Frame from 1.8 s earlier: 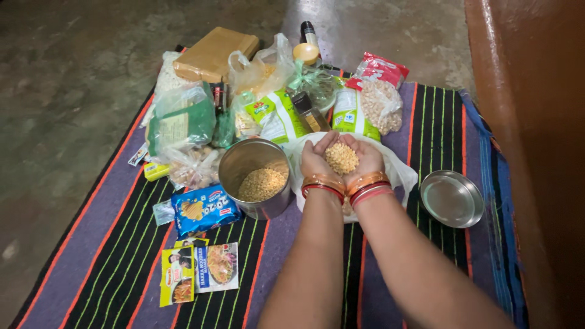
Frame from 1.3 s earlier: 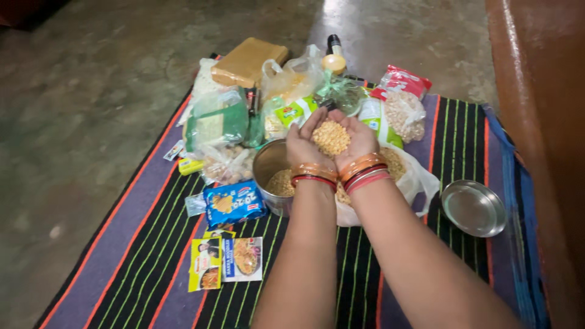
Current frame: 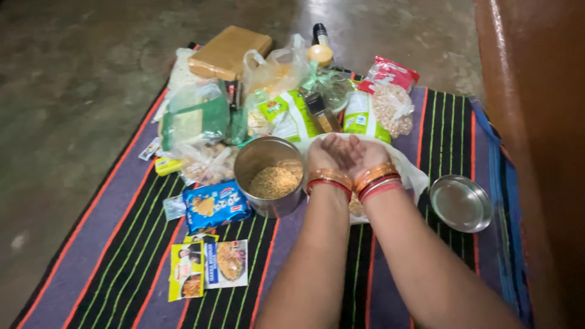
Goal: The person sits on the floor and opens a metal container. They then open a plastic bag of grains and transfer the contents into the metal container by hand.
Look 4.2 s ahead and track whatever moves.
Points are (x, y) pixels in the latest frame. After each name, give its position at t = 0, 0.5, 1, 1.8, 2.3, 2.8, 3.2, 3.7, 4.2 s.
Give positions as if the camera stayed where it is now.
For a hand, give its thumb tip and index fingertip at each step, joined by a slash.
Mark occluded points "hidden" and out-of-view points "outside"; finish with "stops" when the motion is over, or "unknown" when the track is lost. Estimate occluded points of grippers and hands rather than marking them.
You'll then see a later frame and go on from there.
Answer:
handful of yellow grains: (274, 182) (348, 178) (346, 182) (342, 132) (276, 147) (275, 163) (274, 176) (349, 165) (348, 163)
left hand: (318, 138)/(335, 132) (329, 163)/(339, 159) (318, 165)/(339, 157) (311, 113)/(336, 102) (247, 134)/(262, 126) (274, 112)/(284, 112) (336, 131)/(339, 135) (336, 153)/(343, 154) (322, 148)/(340, 141)
right hand: (360, 141)/(353, 138) (360, 161)/(353, 161) (363, 163)/(351, 160) (363, 112)/(348, 108) (280, 126)/(273, 127) (291, 119)/(282, 119) (353, 133)/(344, 132) (357, 155)/(346, 153) (361, 148)/(353, 146)

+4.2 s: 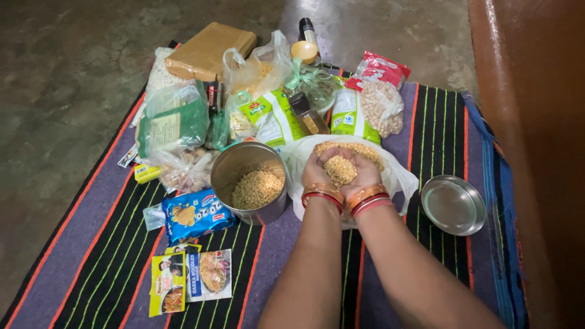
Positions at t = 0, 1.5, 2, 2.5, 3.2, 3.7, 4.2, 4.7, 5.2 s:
handful of yellow grains: (340, 170) hidden (338, 174) (339, 179) (325, 135) (275, 171) (311, 169) (345, 167) (345, 174)
left hand: (312, 155)/(331, 147) (241, 150)/(264, 140) (316, 159)/(330, 160) (310, 168)/(330, 161) (291, 121)/(319, 108) (241, 153)/(257, 148) (271, 124)/(279, 124) (330, 154)/(335, 157) (331, 155)/(339, 161)
right hand: (354, 154)/(346, 152) (279, 142)/(268, 146) (348, 160)/(338, 161) (357, 165)/(347, 163) (352, 117)/(337, 113) (270, 151)/(262, 150) (302, 118)/(293, 116) (350, 153)/(341, 154) (352, 160)/(340, 158)

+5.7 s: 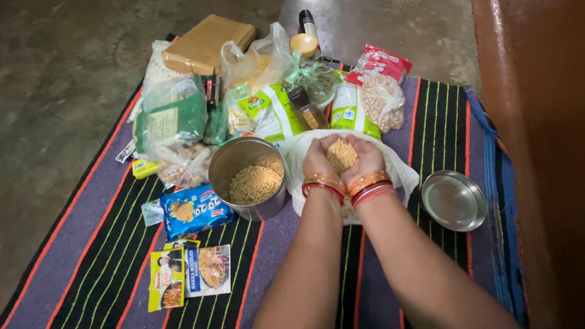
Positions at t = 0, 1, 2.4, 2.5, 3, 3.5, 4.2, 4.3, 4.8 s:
handful of yellow grains: (341, 154) hidden (338, 164) (337, 161) (337, 146) (289, 118) (258, 178) (254, 185) (343, 171)
left hand: (314, 139)/(334, 134) (240, 134)/(259, 134) (308, 153)/(330, 145) (307, 151)/(329, 141) (308, 130)/(334, 120) (251, 105)/(278, 88) (254, 122)/(273, 121) (277, 117)/(292, 117) (323, 156)/(335, 153)
right hand: (357, 140)/(348, 136) (264, 129)/(253, 134) (356, 148)/(342, 144) (360, 145)/(346, 144) (353, 128)/(344, 125) (308, 93)/(293, 92) (273, 121)/(262, 124) (295, 116)/(284, 118) (351, 158)/(352, 159)

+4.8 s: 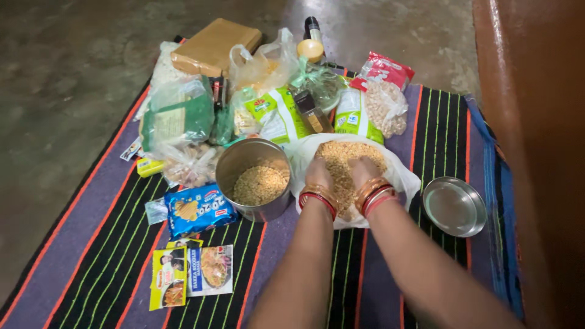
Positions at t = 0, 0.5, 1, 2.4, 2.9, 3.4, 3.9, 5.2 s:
handful of yellow grains: (341, 174) (336, 166) (333, 140) (257, 176) (329, 168) (331, 156) (303, 112) (337, 154)
left hand: (321, 158)/(333, 156) (307, 152)/(324, 145) (300, 125)/(326, 114) (315, 131)/(325, 133) (312, 156)/(325, 154) (303, 138)/(325, 130) (266, 99)/(292, 84) (326, 137)/(334, 136)
right hand: (349, 160)/(350, 162) (354, 151)/(341, 149) (355, 123)/(341, 119) (332, 132)/(326, 133) (338, 155)/(327, 152) (343, 138)/(335, 133) (323, 92)/(311, 87) (339, 138)/(336, 142)

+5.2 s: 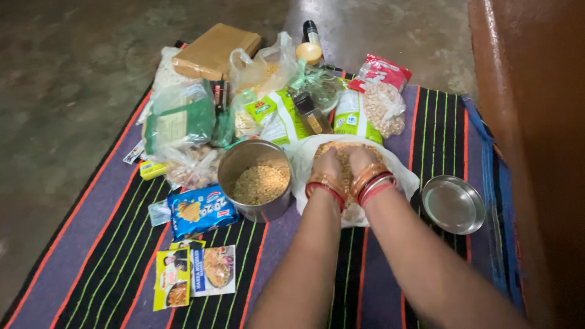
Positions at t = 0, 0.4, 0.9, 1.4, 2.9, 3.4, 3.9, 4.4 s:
handful of yellow grains: (345, 163) (336, 174) (338, 166) (326, 124) (334, 170) (330, 170) (336, 158) (294, 132)
left hand: (333, 146)/(341, 145) (321, 160)/(333, 160) (313, 152)/(331, 146) (296, 110)/(318, 99) (314, 156)/(326, 156) (308, 156)/(324, 151) (308, 143)/(326, 136) (261, 122)/(286, 109)
right hand: (346, 147)/(343, 151) (343, 158)/(335, 158) (354, 150)/(345, 147) (350, 106)/(336, 102) (344, 152)/(346, 160) (344, 156)/(334, 154) (349, 144)/(341, 140) (305, 112)/(298, 111)

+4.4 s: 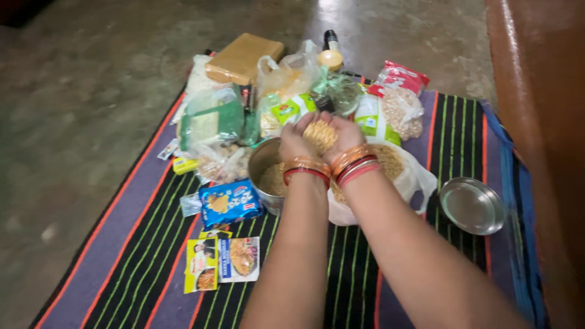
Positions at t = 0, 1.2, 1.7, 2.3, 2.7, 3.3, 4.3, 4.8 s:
handful of yellow grains: (320, 135) (282, 182) (354, 194) (356, 180) (346, 138) hidden (366, 177) (356, 185)
left hand: (289, 124)/(313, 112) (318, 135)/(339, 127) (328, 178)/(341, 176) (332, 165)/(345, 160) (317, 126)/(342, 115) (264, 156)/(278, 153) (353, 159)/(361, 162) (337, 171)/(351, 168)
right hand: (330, 116)/(323, 116) (345, 130)/(336, 131) (367, 177)/(360, 179) (369, 166)/(361, 162) (366, 125)/(352, 120) (277, 151)/(267, 150) (374, 163)/(370, 164) (367, 167)/(360, 168)

